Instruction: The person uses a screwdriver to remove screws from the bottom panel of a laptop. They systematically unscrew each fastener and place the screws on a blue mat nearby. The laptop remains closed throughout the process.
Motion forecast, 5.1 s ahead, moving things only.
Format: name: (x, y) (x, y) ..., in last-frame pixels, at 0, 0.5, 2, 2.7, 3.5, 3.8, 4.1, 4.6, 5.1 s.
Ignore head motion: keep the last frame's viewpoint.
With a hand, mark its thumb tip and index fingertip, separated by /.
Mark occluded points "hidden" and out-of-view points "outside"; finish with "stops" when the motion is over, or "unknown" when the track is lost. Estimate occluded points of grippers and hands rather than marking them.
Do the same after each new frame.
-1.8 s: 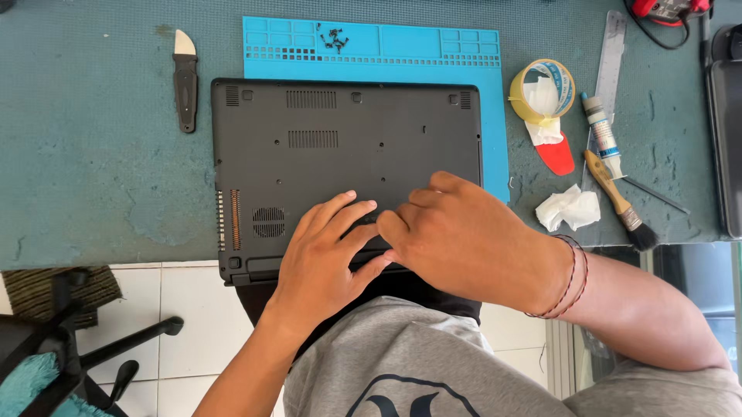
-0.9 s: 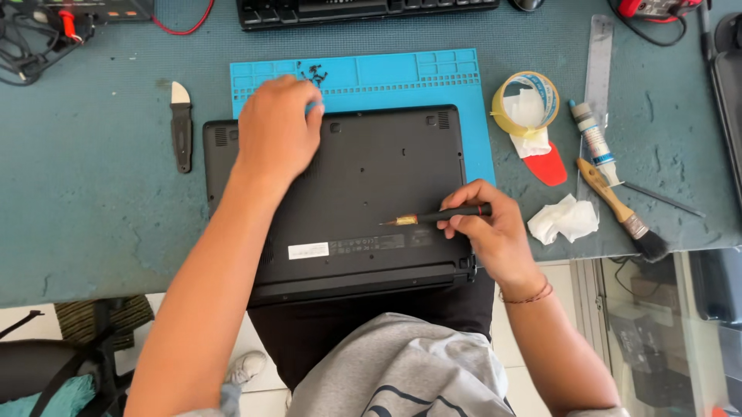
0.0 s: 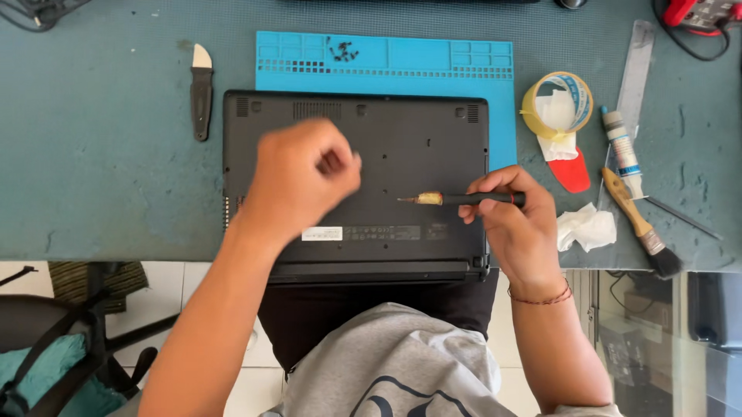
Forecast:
black and red precision screwdriver: (464, 199) (429, 232) (338, 245) hidden hidden hidden hidden hidden hidden
left hand: (355, 160)/(346, 167) (350, 243)/(343, 260) (304, 256)/(336, 240) (314, 254)/(325, 248) (320, 248)/(324, 254) (320, 248)/(317, 259) (313, 250)/(320, 226) (327, 273)/(318, 236) (330, 280)/(316, 238)
right hand: (485, 202)/(484, 192) (443, 233)/(447, 223) (330, 241)/(337, 245) (335, 256)/(322, 255) (343, 253)/(331, 249) (339, 256)/(331, 250) (322, 272)/(344, 237) (332, 268)/(320, 236) (321, 263)/(349, 243)

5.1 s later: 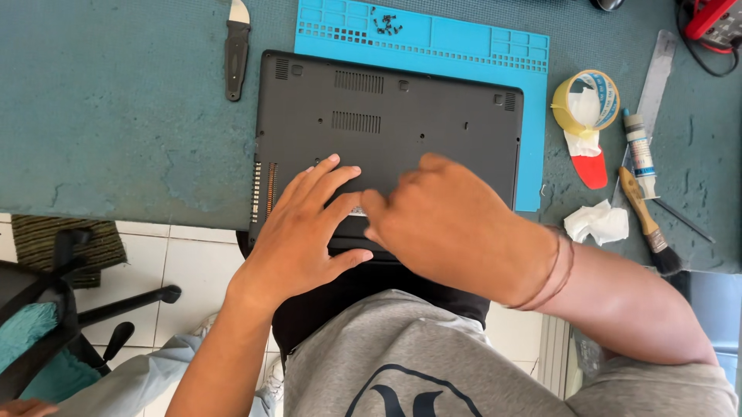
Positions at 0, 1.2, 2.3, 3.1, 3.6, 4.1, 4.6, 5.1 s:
left hand: (368, 253)/(358, 210) (369, 254)/(366, 208) (370, 252)/(366, 202) (370, 253)/(364, 205) (371, 253)/(359, 208) (372, 251)/(362, 206) (376, 255)/(374, 205) (483, 279)/(496, 256)
right hand: (367, 233)/(398, 216) (401, 237)/(366, 210) (386, 235)/(400, 226) (373, 239)/(407, 222) (397, 218)/(396, 217) (400, 216)/(399, 221) (396, 223)/(397, 225) (536, 274)/(534, 262)

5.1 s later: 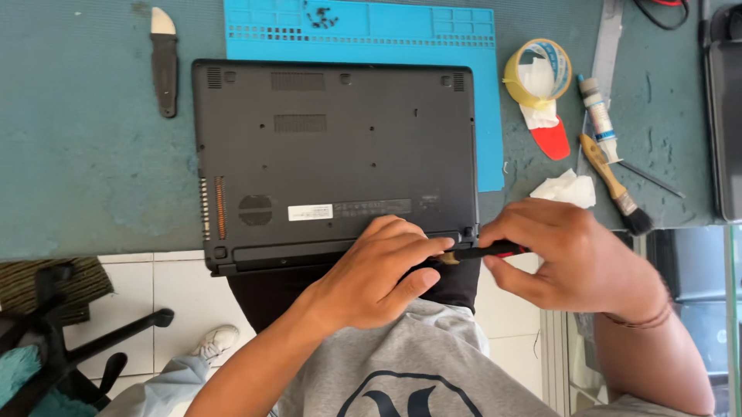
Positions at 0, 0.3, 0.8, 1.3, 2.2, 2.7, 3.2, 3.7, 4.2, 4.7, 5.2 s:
black and red precision screwdriver: (478, 251) (458, 250) hidden hidden (441, 254) (445, 191) (433, 171) (432, 177) (419, 174) (375, 200) (320, 210)
small black screw: hidden hidden hidden hidden hidden hidden hidden hidden (357, 181) (303, 222) (247, 237)
left hand: (431, 272)/(450, 243) (431, 284)/(445, 240) (422, 293)/(441, 244) (433, 288)/(446, 241) (431, 287)/(447, 236) (395, 213)/(411, 196) (301, 24)/(314, 27) (294, 27)/(313, 30) (353, 189)/(353, 192) (297, 224)/(300, 220) (238, 243)/(238, 241)
right hand: (487, 258)/(484, 246) (463, 255)/(464, 244) (458, 260)/(452, 258) (439, 264)/(450, 255) (442, 267)/(465, 262) (454, 190)/(454, 180) (445, 166)/(451, 166) (444, 171)/(452, 171) (439, 169)/(443, 164) (383, 196)/(398, 185) (325, 206)/(339, 193)

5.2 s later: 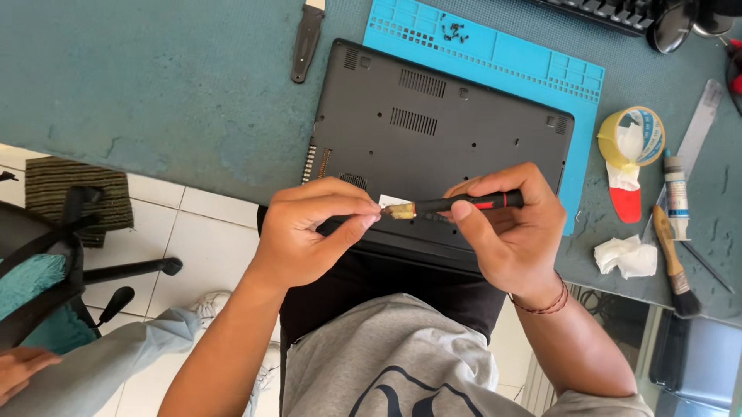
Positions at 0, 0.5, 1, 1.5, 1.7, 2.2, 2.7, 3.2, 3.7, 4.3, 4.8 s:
black and red precision screwdriver: (452, 205) (443, 206) (380, 249) (371, 245) hidden hidden hidden hidden hidden hidden hidden
small black screw: (383, 211) (367, 210) hidden hidden hidden hidden hidden hidden hidden hidden hidden
left hand: (371, 214)/(375, 212) (364, 215)/(356, 208) (371, 254)/(376, 238) (355, 251)/(364, 245) (353, 246)/(357, 247) (350, 247)/(360, 253) (345, 243)/(350, 241) (350, 256)/(354, 239) (346, 248)/(352, 245) (351, 248)/(353, 243) (353, 247)/(354, 242)
right hand: (460, 203)/(477, 194) (449, 202)/(474, 196) (365, 254)/(396, 253) (356, 247)/(378, 245) (355, 249)/(381, 249) (360, 249)/(386, 266) (341, 267)/(380, 254) (383, 248)/(377, 252) (386, 254)/(357, 245) (388, 258)/(375, 249) (351, 266)/(392, 248)

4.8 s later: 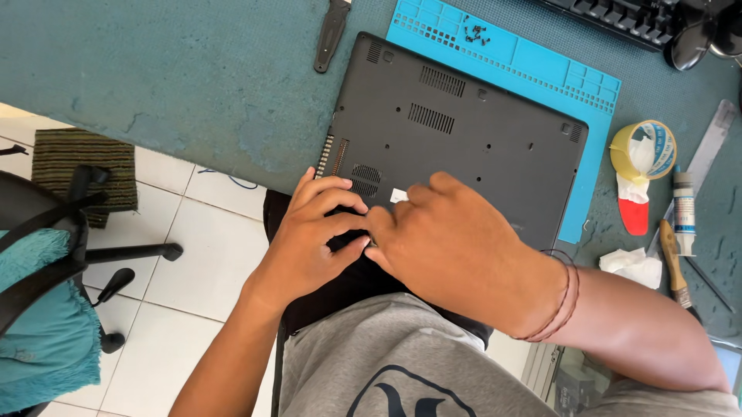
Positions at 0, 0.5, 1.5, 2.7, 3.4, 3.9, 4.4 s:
right hand: (366, 252)/(408, 237) (366, 251)/(411, 250) (399, 260)/(373, 227) (385, 266)/(376, 228) (369, 252)/(407, 230) (374, 257)/(398, 242) (372, 256)/(422, 255)

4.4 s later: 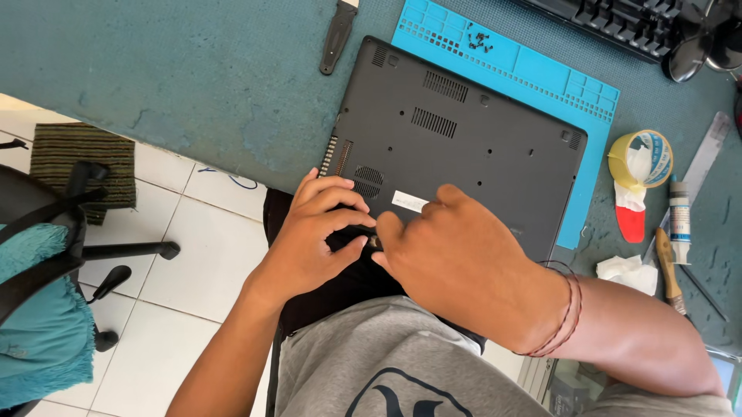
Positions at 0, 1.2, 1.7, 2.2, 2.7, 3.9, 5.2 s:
right hand: (375, 256)/(424, 255) (405, 242)/(403, 246) (377, 257)/(407, 249) (372, 260)/(407, 245) (374, 258)/(407, 244) (392, 238)/(388, 235) (396, 236)/(396, 231)

